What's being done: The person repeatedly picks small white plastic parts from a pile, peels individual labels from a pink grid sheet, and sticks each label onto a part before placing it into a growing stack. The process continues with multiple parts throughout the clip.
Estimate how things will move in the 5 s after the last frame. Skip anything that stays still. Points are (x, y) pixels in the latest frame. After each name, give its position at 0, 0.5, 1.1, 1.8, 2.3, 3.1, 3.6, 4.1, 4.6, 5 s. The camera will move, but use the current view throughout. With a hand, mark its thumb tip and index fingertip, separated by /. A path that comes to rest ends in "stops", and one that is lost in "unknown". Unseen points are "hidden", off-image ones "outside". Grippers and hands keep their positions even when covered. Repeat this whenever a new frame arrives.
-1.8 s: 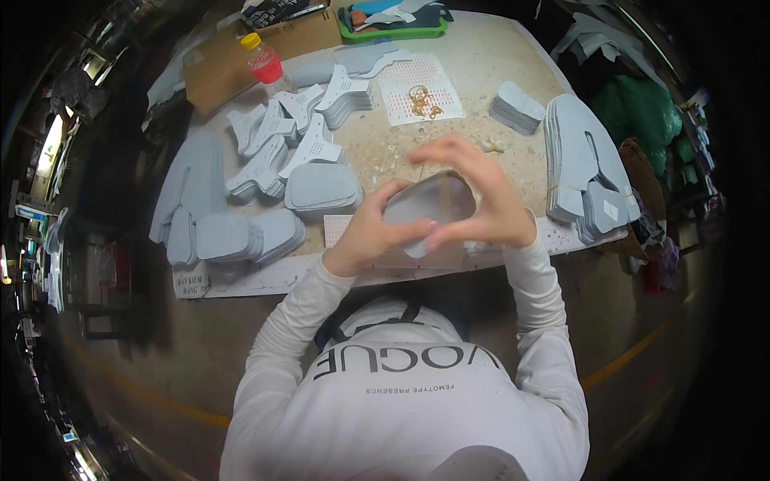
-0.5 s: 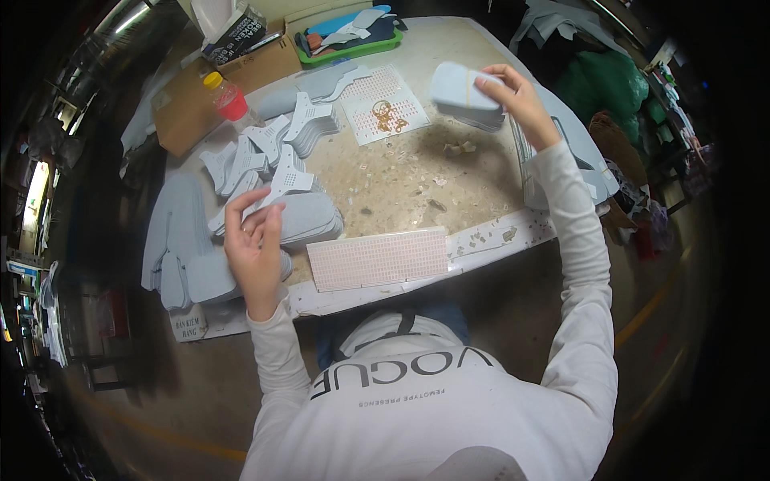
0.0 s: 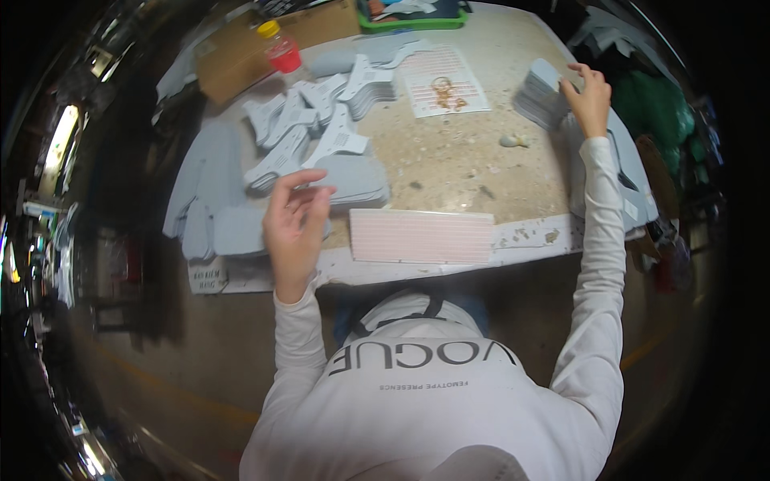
stack of grey oval pieces: (355, 180) (342, 182) (347, 186) (439, 144) (442, 144) (442, 144) (442, 144) (442, 144) (442, 144) (450, 141)
pink grid label sheet: (422, 237) (422, 237) (422, 237) (422, 237) (441, 223) (447, 227) (448, 228) (449, 228) (448, 230) (435, 219)
left hand: (322, 194)/(316, 176) (335, 200)/(301, 164) (338, 204)/(302, 170) (404, 204)/(403, 191) (452, 209)/(447, 201) (442, 210)/(435, 210) (441, 209)/(436, 210) (441, 210)/(436, 211) (443, 212)/(441, 211) (453, 146)/(452, 123)
right hand: (562, 76)/(570, 66) (363, 184)/(385, 177) (356, 200)/(376, 185) (451, 130)/(458, 132) (479, 212)/(473, 195) (481, 204)/(485, 198) (474, 207)/(472, 187) (472, 206)/(474, 170) (469, 202)/(470, 157) (475, 140)/(476, 133)

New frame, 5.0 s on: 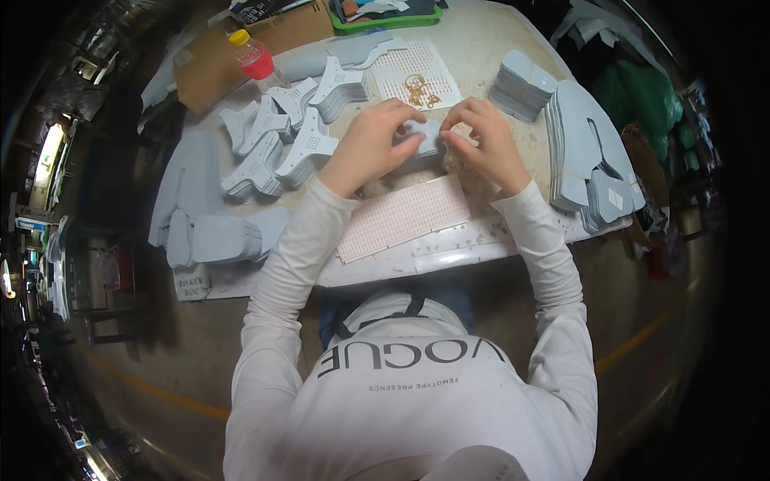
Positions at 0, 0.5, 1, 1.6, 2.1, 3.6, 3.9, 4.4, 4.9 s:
left hand: (424, 143)/(422, 121) (425, 147)/(427, 121) (419, 139)/(426, 122) (428, 148)/(424, 120) (427, 149)/(419, 126) (423, 145)/(421, 110) (397, 158)/(384, 157) (403, 209)/(397, 199) (406, 205)/(403, 203)
right hand: (448, 136)/(448, 129) (438, 143)/(438, 138) (442, 140)/(427, 104) (447, 131)/(436, 91) (440, 139)/(432, 96) (434, 122)/(424, 111) (457, 108)/(454, 92) (443, 203)/(439, 186) (424, 200)/(424, 189)

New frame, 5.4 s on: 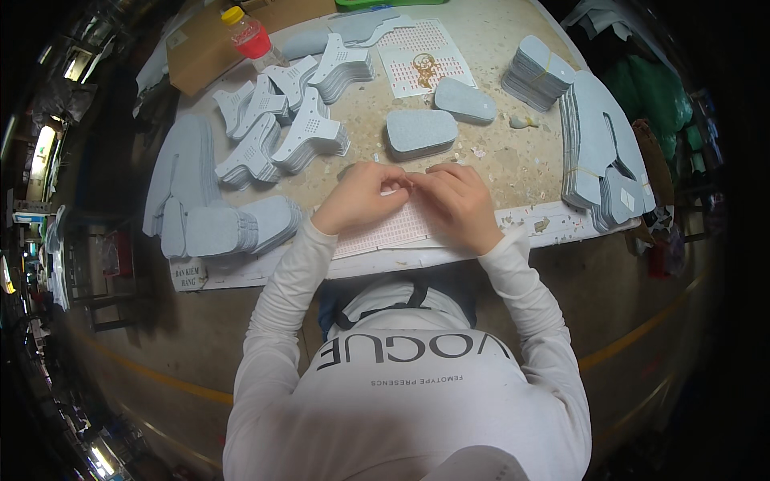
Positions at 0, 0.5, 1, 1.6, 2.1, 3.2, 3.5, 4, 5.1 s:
pink grid label sheet: (407, 221) (410, 213) (405, 219) (406, 220) (430, 204) stops
left hand: (404, 195)/(406, 190) (403, 196)/(397, 193) (402, 190)/(397, 194) (403, 196)/(402, 195) (436, 145)/(432, 116) (433, 140)/(435, 118) (430, 135)/(436, 116) (433, 141)/(435, 117) (431, 147)/(435, 120)
right hand: (423, 195)/(415, 179) (446, 182)/(439, 142) (429, 189)/(416, 160) (428, 187)/(420, 143) (463, 128)/(464, 120) (456, 123)/(446, 85) (452, 124)/(439, 90) (459, 120)/(450, 77) (447, 128)/(425, 85)

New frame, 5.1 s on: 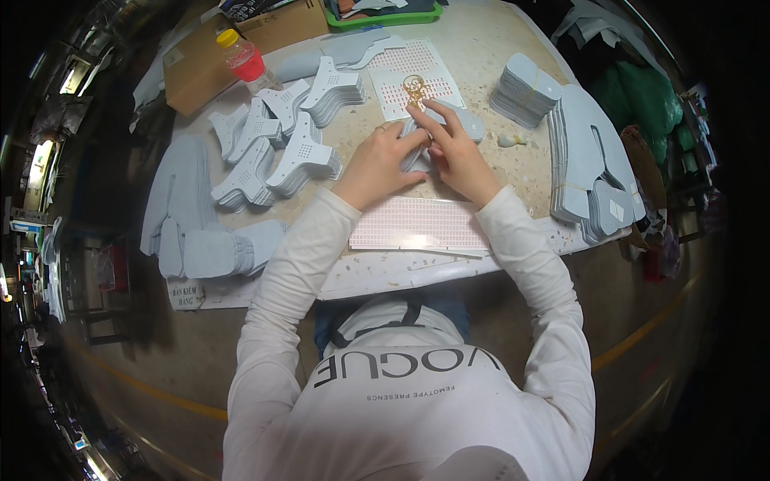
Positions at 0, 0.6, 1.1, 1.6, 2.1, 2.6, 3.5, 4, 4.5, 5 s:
pink grid label sheet: (420, 225) (420, 225) (420, 228) (404, 234) (406, 236) (417, 248) stops
left hand: (421, 169)/(425, 142) (402, 155)/(400, 136) (395, 223)/(390, 206) (392, 209)/(391, 209) (393, 209)/(392, 210) (415, 172)/(415, 145) (419, 165)/(420, 139) (420, 172)/(421, 146) (418, 180)/(415, 158) (414, 172)/(413, 160)
right hand: (437, 149)/(414, 108) (449, 122)/(439, 108) (459, 159)/(457, 146) (425, 204)/(423, 195) (417, 207)/(411, 185) (449, 156)/(450, 148) (443, 152)/(439, 137) (437, 154)/(434, 134) (460, 115)/(474, 101) (456, 138)/(469, 111)

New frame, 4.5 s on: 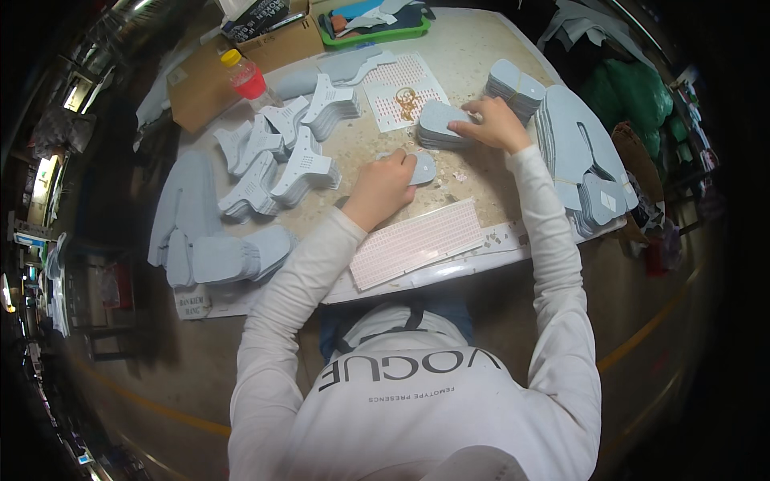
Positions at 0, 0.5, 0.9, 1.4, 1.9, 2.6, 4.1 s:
stack of grey oval pieces: (415, 167) (416, 164) (402, 168) (403, 136) (413, 155) (404, 146) (381, 125)
small stack of grey oval pieces: (445, 124) (446, 133) (446, 146) (425, 179) hidden hidden hidden
left hand: (414, 187)/(410, 166) (410, 181)/(409, 169) (407, 174)/(408, 151) (401, 137)/(398, 121) (424, 178)/(396, 131) (408, 166)/(387, 136) (354, 133)/(382, 115)
right hand: (451, 124)/(463, 110) (448, 145)/(459, 119) (456, 172)/(454, 123) (440, 195)/(429, 150) (445, 121)/(423, 118) (435, 109)/(437, 100) (467, 126)/(418, 94)

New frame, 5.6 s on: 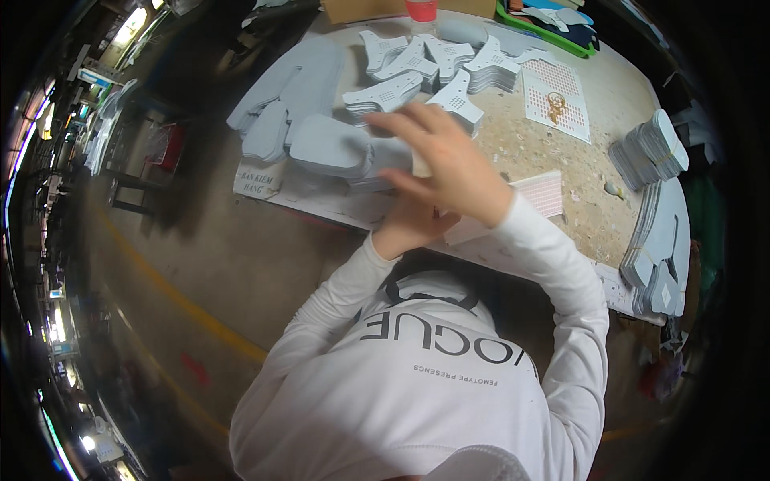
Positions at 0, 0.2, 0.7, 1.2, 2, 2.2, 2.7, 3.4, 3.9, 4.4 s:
stack of grey oval pieces: (328, 146) (313, 138) (343, 105) (538, 136) (530, 142) stops
pink grid label sheet: (511, 204) (503, 199) (513, 204) (502, 214) (497, 246) (496, 233) (488, 233) stops
left hand: (457, 214)/(454, 184) (459, 226)/(461, 196) (453, 212)/(449, 180) (469, 206)/(468, 184) (466, 229)/(466, 216) (466, 214)/(464, 204) (469, 208)/(465, 207) (471, 208)/(467, 209) (474, 216)/(471, 211) (473, 221)/(471, 218)
right hand: (392, 171)/(375, 126) (334, 165)/(309, 136) (376, 135)/(363, 95) (542, 160)/(542, 131) (544, 139)/(542, 136) (554, 148)/(558, 134) (512, 215)/(517, 202) (505, 214)/(509, 189) (491, 218)/(491, 184) (492, 216)/(507, 176)

